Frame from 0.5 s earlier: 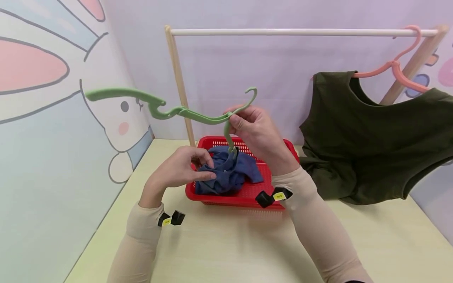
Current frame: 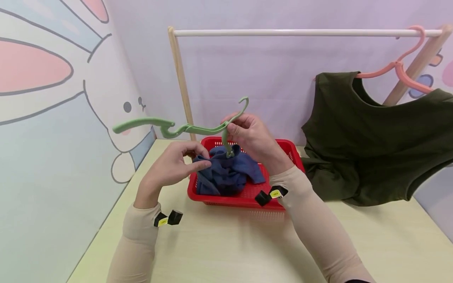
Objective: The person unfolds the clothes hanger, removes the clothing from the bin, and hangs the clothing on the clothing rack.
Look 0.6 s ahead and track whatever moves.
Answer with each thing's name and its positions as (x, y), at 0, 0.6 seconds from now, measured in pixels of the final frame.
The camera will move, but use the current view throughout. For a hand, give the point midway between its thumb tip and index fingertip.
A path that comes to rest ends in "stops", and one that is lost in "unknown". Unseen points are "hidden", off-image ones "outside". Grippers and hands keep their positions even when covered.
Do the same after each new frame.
green plastic clothes hanger: (225, 126) (226, 116)
right hand: (225, 125) (225, 114)

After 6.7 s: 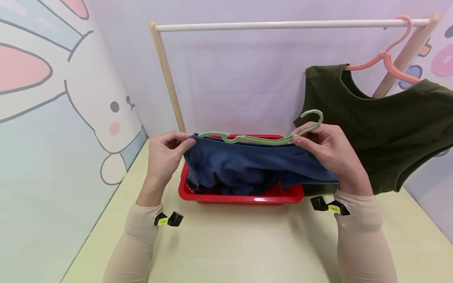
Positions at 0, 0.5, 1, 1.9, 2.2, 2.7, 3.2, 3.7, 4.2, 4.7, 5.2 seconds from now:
green plastic clothes hanger: (292, 138) (286, 141) (275, 142) (256, 150) (254, 151) (247, 154) (251, 150) (250, 151) (244, 145) (227, 130) (231, 131)
blue T-shirt: (251, 165) (251, 168) (250, 171) (246, 174) (244, 174) (240, 174) (243, 174) (242, 175) (244, 173) (256, 165) (252, 168)
left hand: (193, 139) (196, 141) (205, 144) (221, 151) (223, 151) (226, 154) (231, 159) (229, 161) (222, 157) (208, 147) (209, 148)
right hand: (295, 138) (288, 143) (277, 144) (258, 152) (254, 154) (246, 158) (251, 154) (249, 155) (267, 151) (310, 144) (293, 148)

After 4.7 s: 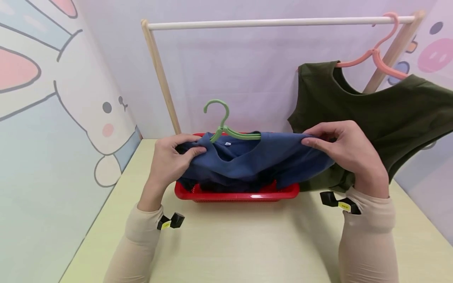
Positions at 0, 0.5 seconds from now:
right hand: (304, 140) (287, 144)

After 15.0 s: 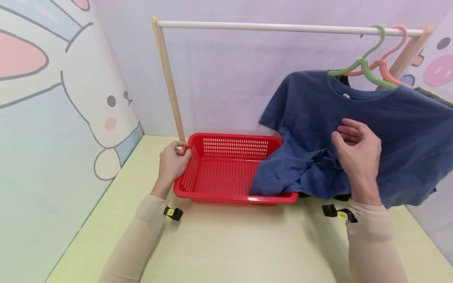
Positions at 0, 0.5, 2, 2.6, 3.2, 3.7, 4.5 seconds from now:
right hand: (343, 124) (331, 126) (290, 151) (287, 158) (287, 163) stops

